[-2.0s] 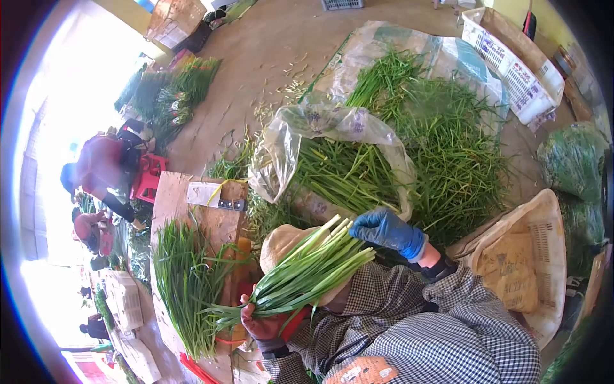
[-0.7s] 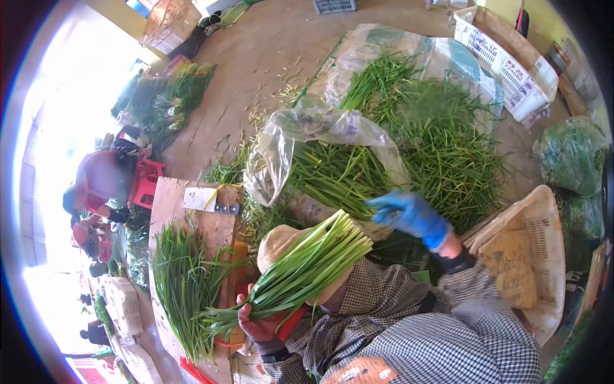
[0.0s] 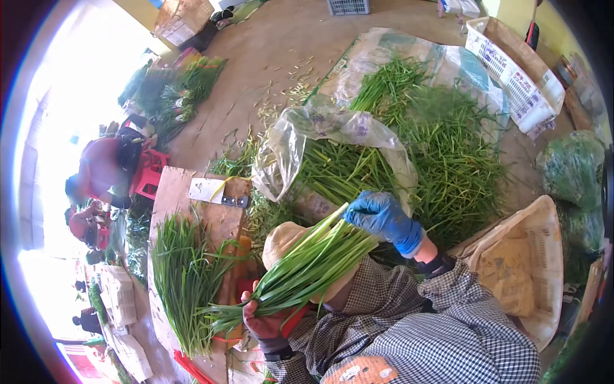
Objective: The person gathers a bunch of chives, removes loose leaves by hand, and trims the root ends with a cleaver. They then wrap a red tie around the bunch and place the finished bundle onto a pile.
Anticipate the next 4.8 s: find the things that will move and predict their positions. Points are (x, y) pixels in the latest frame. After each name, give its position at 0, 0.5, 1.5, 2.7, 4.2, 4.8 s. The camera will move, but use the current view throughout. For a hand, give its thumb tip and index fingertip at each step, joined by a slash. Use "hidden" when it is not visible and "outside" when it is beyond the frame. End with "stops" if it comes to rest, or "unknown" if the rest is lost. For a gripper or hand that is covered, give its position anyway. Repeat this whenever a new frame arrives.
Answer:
bunch of green chives: (301, 269) (302, 269) (303, 271) (297, 271) (299, 275) (293, 285)
left hand: (253, 304)/(245, 291) (254, 305)/(249, 288) (257, 308)/(251, 294) (247, 295)/(242, 284) (247, 302)/(242, 291) (254, 313)/(243, 307)
right hand: (348, 218)/(348, 213) (487, 169)/(489, 151) (484, 164)/(481, 158) (462, 184)/(463, 171) (382, 240)/(382, 242) (339, 229)/(347, 221)

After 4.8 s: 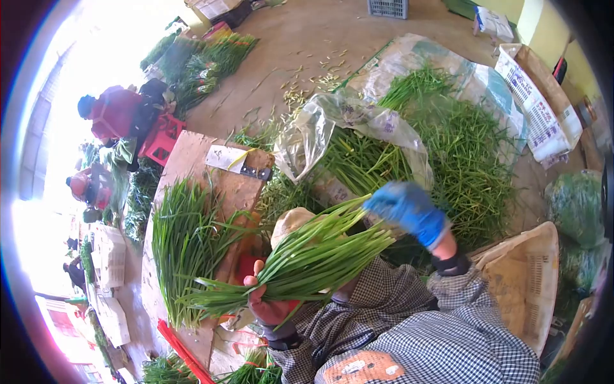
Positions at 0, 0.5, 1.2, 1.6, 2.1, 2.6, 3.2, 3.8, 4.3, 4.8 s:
bunch of green chives: (307, 264) (302, 265) (283, 277) (265, 285) (242, 286) (264, 279) (248, 272) (278, 268) (272, 259) (306, 144)
left hand: (260, 288)/(250, 280) (254, 286)/(247, 278) (254, 287)/(245, 273) (255, 289)/(249, 271) (252, 285)/(247, 261) (253, 278)/(251, 261) (251, 274)/(249, 255) (252, 268)/(250, 255) (248, 256)/(247, 242) (280, 214)/(277, 176)
right hand: (368, 211)/(375, 205) (376, 189)/(373, 190) (319, 252)/(309, 229) (296, 261)/(281, 261) (237, 279)/(209, 273) (168, 240)/(139, 206) (326, 248)/(319, 203) (389, 183)/(374, 190) (402, 229)/(406, 183) (323, 206)/(322, 182)

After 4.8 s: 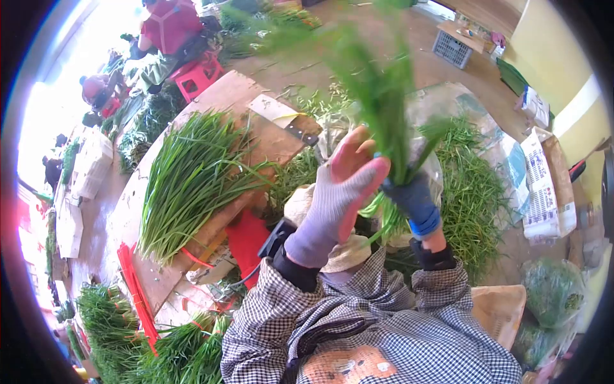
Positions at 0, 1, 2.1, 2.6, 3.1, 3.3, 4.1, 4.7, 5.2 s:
bunch of green chives: (386, 125) (495, 169) (515, 188) (512, 189) (509, 189) (526, 196) (509, 163) (379, 148) (380, 156)
left hand: (377, 160)/(372, 133) (401, 232)/(401, 214) (406, 193)/(403, 178) (419, 225)/(420, 218) (425, 237)/(422, 236) (385, 247)/(381, 240) (434, 189)/(419, 165) (410, 181)/(416, 178) (406, 185)/(410, 186)
right hand: (377, 182)/(382, 162) (485, 162)/(480, 140) (524, 175)/(517, 158) unknown

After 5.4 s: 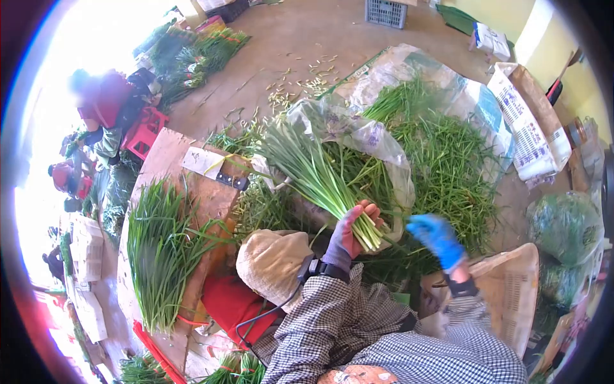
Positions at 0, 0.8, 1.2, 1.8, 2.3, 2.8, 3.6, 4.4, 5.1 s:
bunch of green chives: (319, 180) (318, 183) (318, 182) (335, 185) (348, 184) (354, 183) (361, 188) (351, 191) (357, 187)
left hand: (358, 207)/(364, 204) (348, 206)/(358, 203) (356, 208)/(358, 209) (372, 229)/(373, 224) (376, 232)/(378, 230) (373, 236)/(377, 235) (371, 238)/(376, 233) (355, 239)/(358, 230) (362, 245)/(362, 233)
right hand: (409, 229)/(413, 222) (419, 240)/(413, 242) (423, 224)/(433, 197) (379, 233)/(372, 242) (393, 234)/(391, 242) (376, 202)/(376, 196) (395, 201)/(392, 202) (411, 211)/(409, 213) (382, 229)/(386, 230)

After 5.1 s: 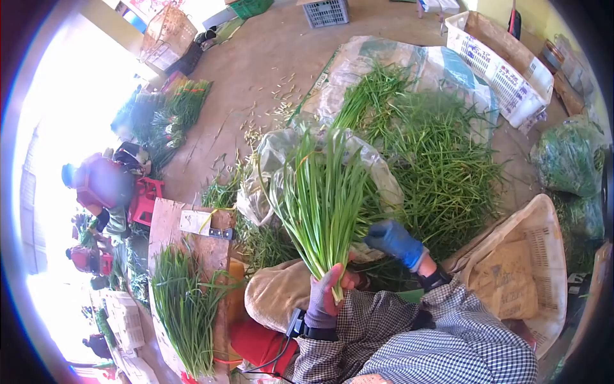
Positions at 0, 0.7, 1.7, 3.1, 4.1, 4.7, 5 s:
bunch of green chives: (321, 211) (323, 214) (341, 209) (354, 212) (352, 213) (347, 220) (349, 218)
left hand: (338, 266)/(341, 252) (341, 266)/(345, 254) (356, 265)/(359, 258) (372, 270)/(369, 266) (374, 271)/(368, 264) (367, 267)/(364, 258) (366, 270)/(365, 263)
right hand: (364, 240)/(371, 239) (351, 226)/(352, 217) (389, 202)/(388, 202) (392, 220)/(397, 215) (375, 240)/(379, 235) (360, 256)/(363, 256) (383, 236)/(381, 237)

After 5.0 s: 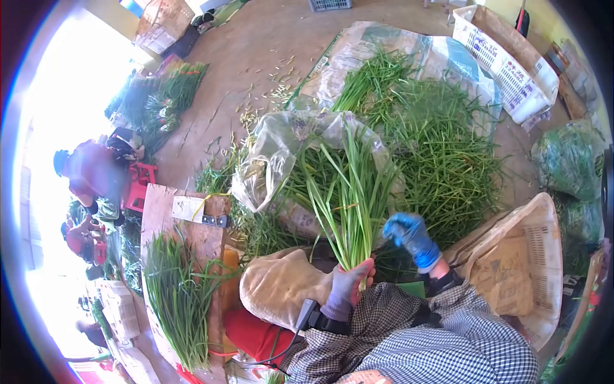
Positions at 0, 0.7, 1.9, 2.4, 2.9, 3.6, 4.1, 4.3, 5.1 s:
bunch of green chives: (352, 206) (351, 219) (333, 236) (330, 229) (329, 244) (293, 274) (291, 283) (299, 284) (287, 298)
left hand: (369, 262)/(367, 254) (365, 281)/(365, 275) (353, 313)/(351, 297) (353, 309)/(353, 298) (346, 312)/(347, 305) (275, 352)/(245, 324) (267, 351)/(246, 325) (264, 352)/(251, 327) (252, 379)/(240, 357)
right hand: (387, 227)/(385, 228) (432, 158)/(435, 158) (353, 245)/(351, 241) (353, 246)/(349, 243) (463, 146)/(460, 149) (410, 193)/(404, 188) (328, 312)/(322, 307) (395, 245)/(394, 242) (391, 227)/(402, 228)

